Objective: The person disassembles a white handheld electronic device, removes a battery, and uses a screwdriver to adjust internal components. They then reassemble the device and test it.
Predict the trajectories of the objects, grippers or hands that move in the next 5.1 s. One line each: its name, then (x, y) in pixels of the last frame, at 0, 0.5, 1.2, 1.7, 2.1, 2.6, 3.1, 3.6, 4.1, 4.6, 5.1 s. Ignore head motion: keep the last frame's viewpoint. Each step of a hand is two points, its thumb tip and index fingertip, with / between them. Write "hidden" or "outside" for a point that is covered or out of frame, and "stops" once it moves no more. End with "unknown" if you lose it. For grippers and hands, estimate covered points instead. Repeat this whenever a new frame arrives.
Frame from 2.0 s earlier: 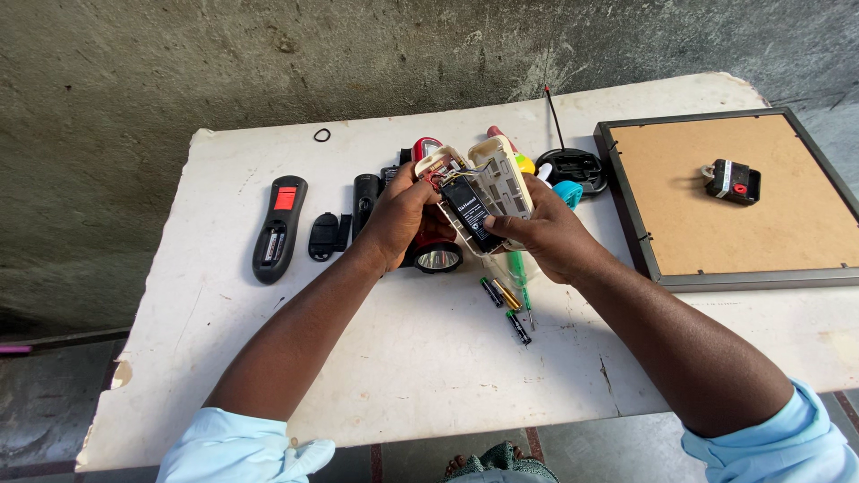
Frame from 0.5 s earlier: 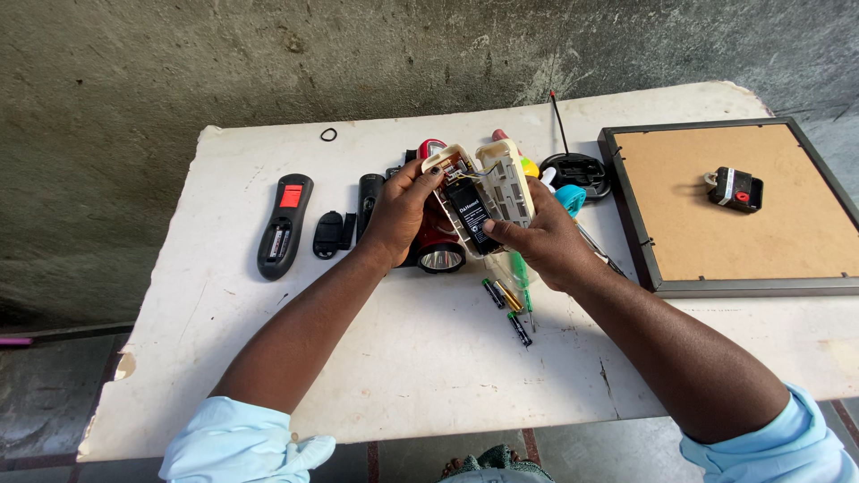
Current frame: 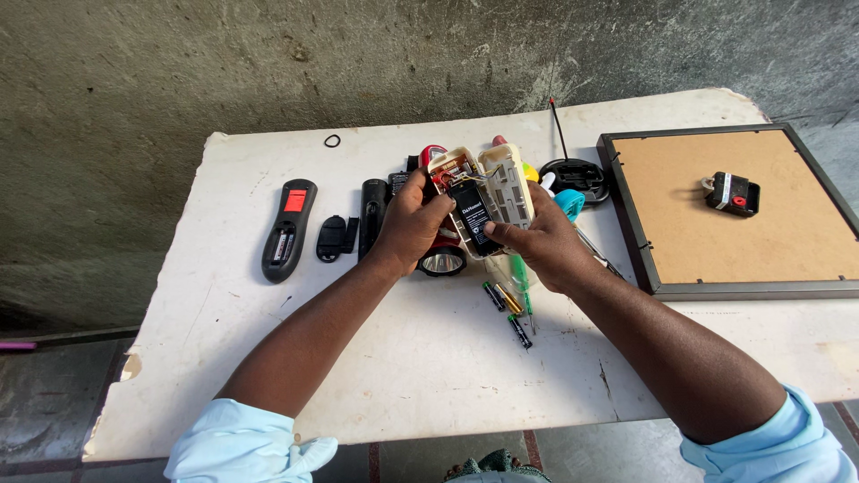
white rechargeable LED lamp: (481, 199) (485, 192) (463, 198) (468, 205) (467, 203) (473, 206) stops
left hand: (449, 200)/(453, 177) (451, 196)/(458, 185) (444, 211)/(439, 185) (443, 216)/(443, 181) (455, 219)/(454, 193) (460, 221)/(455, 185) (459, 223)/(465, 191) (462, 225)/(464, 189) (466, 227)/(467, 186) (465, 227)/(469, 185) (462, 225)/(463, 189)
right hand: (486, 225)/(505, 184) (492, 220)/(515, 177) (484, 225)/(505, 166) (481, 232)/(503, 181) (471, 247)/(503, 180) (477, 237)/(504, 177) (471, 249)/(495, 178) (474, 257)/(501, 185) (475, 255)/(503, 184) (472, 253)/(504, 180) (474, 247)/(503, 182)

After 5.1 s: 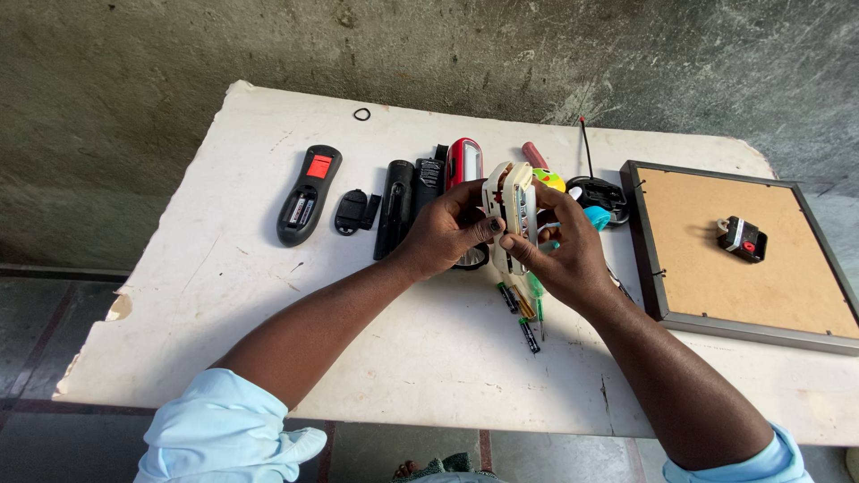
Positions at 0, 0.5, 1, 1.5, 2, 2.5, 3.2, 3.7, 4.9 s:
left hand: (497, 224)/(499, 189) (496, 227)/(502, 191) (508, 213)/(505, 194) (498, 190)/(492, 185) (496, 181)/(479, 176) (502, 220)/(516, 146) (494, 224)/(506, 175) (479, 199)/(489, 161) (485, 241)/(475, 177)
right hand: (503, 248)/(539, 190) (499, 259)/(536, 189) (497, 257)/(537, 188) (516, 227)/(522, 181) (500, 250)/(524, 174) (547, 252)/(521, 192) (540, 255)/(520, 196) (522, 260)/(540, 188) (508, 254)/(526, 193)

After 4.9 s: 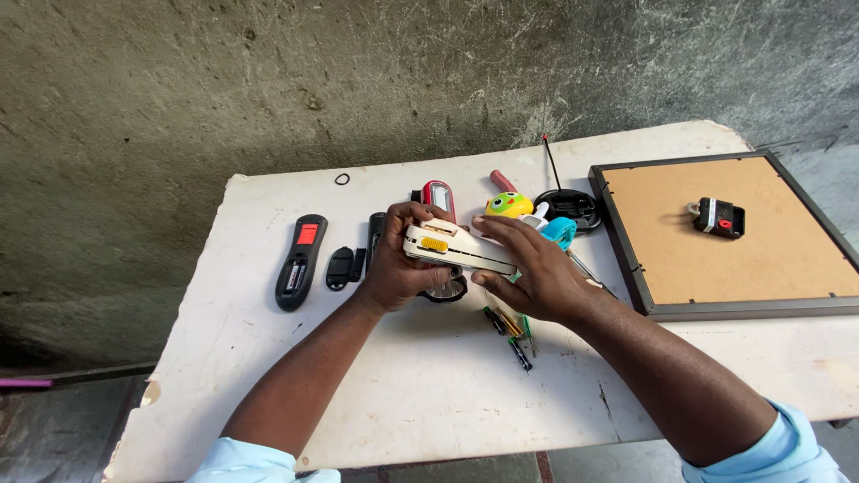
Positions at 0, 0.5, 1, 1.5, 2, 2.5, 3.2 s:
left hand: (453, 276)/(430, 220) (456, 278)/(433, 228) (419, 258)/(450, 223) (419, 261)/(448, 226) (403, 245)/(434, 215) (408, 254)/(433, 220) (438, 273)/(428, 224)
right hand: (479, 283)/(483, 224) (478, 286)/(468, 230) (480, 277)/(469, 228) (487, 278)/(476, 228) (484, 278)/(476, 227) (486, 268)/(478, 234) (485, 294)/(484, 227)

